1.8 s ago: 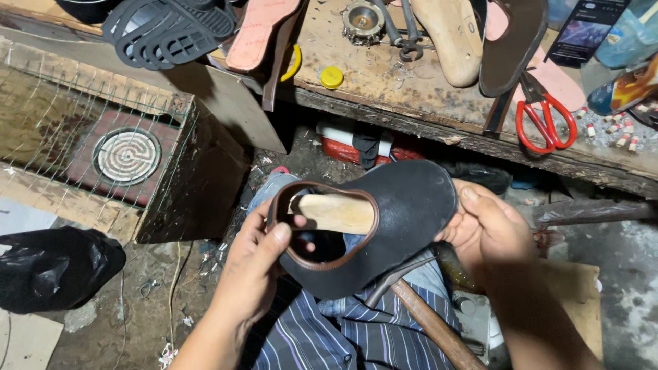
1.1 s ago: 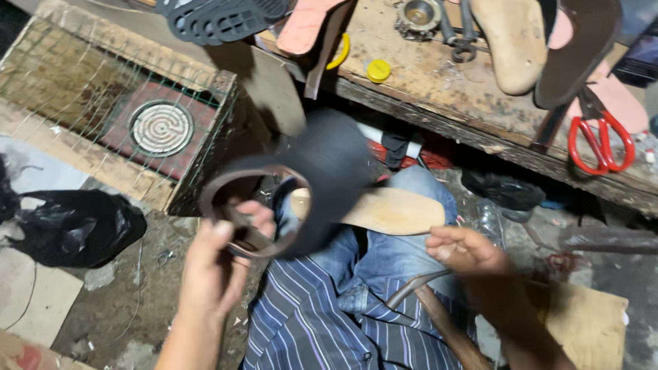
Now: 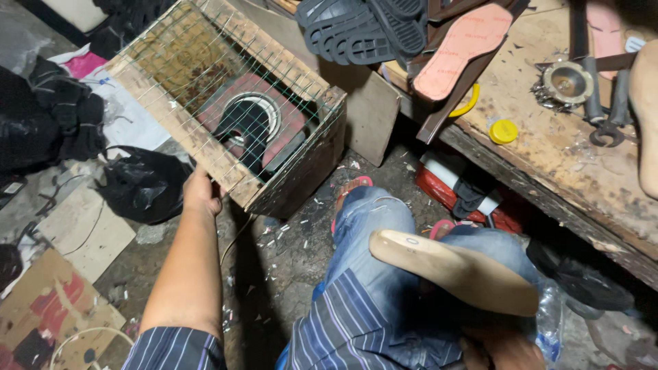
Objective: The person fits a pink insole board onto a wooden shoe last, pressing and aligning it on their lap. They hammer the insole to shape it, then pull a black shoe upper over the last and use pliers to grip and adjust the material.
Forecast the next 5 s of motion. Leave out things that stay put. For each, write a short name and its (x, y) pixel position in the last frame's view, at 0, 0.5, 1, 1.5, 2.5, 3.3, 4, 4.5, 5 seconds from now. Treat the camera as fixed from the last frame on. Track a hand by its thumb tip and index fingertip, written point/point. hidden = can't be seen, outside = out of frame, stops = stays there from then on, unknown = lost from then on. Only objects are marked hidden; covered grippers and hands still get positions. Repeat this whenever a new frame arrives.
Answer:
black shoe upper with brown trim: (241, 134) (243, 126) (243, 124) (228, 121) (299, 203) (456, 273) (471, 286) (486, 288) (487, 286)
left hand: (208, 146)/(217, 151) (212, 146)/(224, 147) (200, 145)/(221, 147) (195, 143)/(217, 147) (222, 234)/(253, 203) (372, 228)/(367, 211) (369, 244)/(368, 232) (393, 235)/(393, 237) (387, 234)/(399, 233)
right hand: (463, 344)/(469, 326) (448, 342)/(452, 332) (446, 340)/(450, 332) (445, 340)/(448, 333) (472, 326)/(471, 272) (536, 298)/(525, 291) (538, 309)/(538, 307) (549, 321)/(550, 319) (545, 323)/(547, 321)

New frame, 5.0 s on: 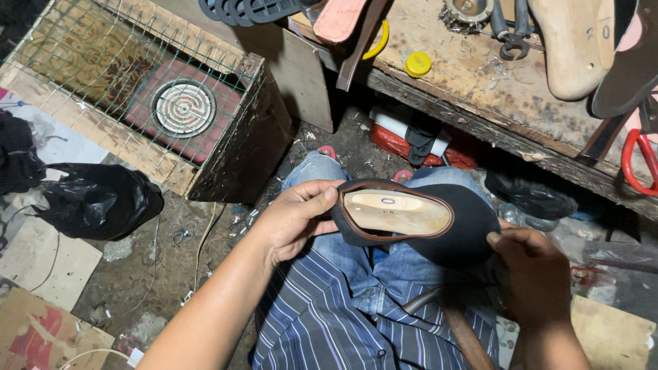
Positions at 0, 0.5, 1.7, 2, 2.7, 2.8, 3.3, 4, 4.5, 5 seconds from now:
black shoe upper with brown trim: (437, 219) (434, 217) (427, 240) (407, 239) (348, 181) (338, 174) (325, 170) (326, 184) (277, 153) (358, 198)
wooden shoe last with pink insole: (409, 214) (407, 215) (435, 295) (418, 312) (355, 203) (343, 194) (334, 192) (319, 197) (296, 179) (338, 251)
left hand: (332, 190)/(346, 188) (336, 197)/(347, 188) (408, 255)/(412, 206) (428, 204)/(414, 174) (319, 114)/(327, 122) (299, 112)/(310, 121) (281, 124)/(289, 127) (275, 147)/(292, 141) (235, 124)/(233, 125) (381, 233)/(358, 212)
right hand: (495, 240)/(497, 238) (493, 235)/(495, 235) (476, 164)/(479, 163) (432, 162)/(431, 138) (423, 194)/(404, 184) (421, 221)/(392, 214) (398, 238)/(387, 215) (401, 242)/(392, 240) (402, 231)/(399, 211) (410, 256)/(431, 177)

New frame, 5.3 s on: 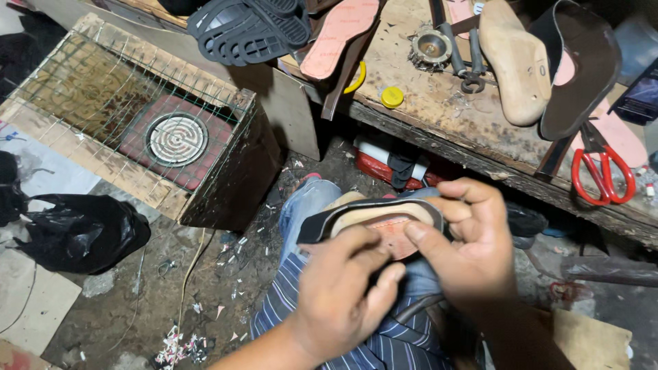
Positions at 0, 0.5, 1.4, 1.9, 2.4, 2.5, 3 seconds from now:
black shoe upper with brown trim: (365, 211) (395, 255) (389, 244) (313, 191) (309, 192) (307, 190) (304, 177)
wooden shoe last with pink insole: (378, 232) (391, 264) (383, 253) (311, 194) (307, 197) (305, 195) (303, 182)
metal pincer pliers: (466, 60) (466, 60) (466, 60) (466, 60) (465, 57) (467, 56) (484, 166)
left hand: (407, 271)/(386, 236) (402, 248)/(408, 228) (389, 228)/(402, 204) (308, 190)/(303, 155) (303, 194)/(301, 161) (302, 192)/(300, 161) (296, 171)/(291, 140)
right hand: (416, 228)/(445, 185) (415, 218)/(409, 206) (457, 249)/(453, 245) (459, 326)/(453, 303) (456, 90)/(485, 88) (457, 87)/(486, 85) (534, 145)/(522, 162)

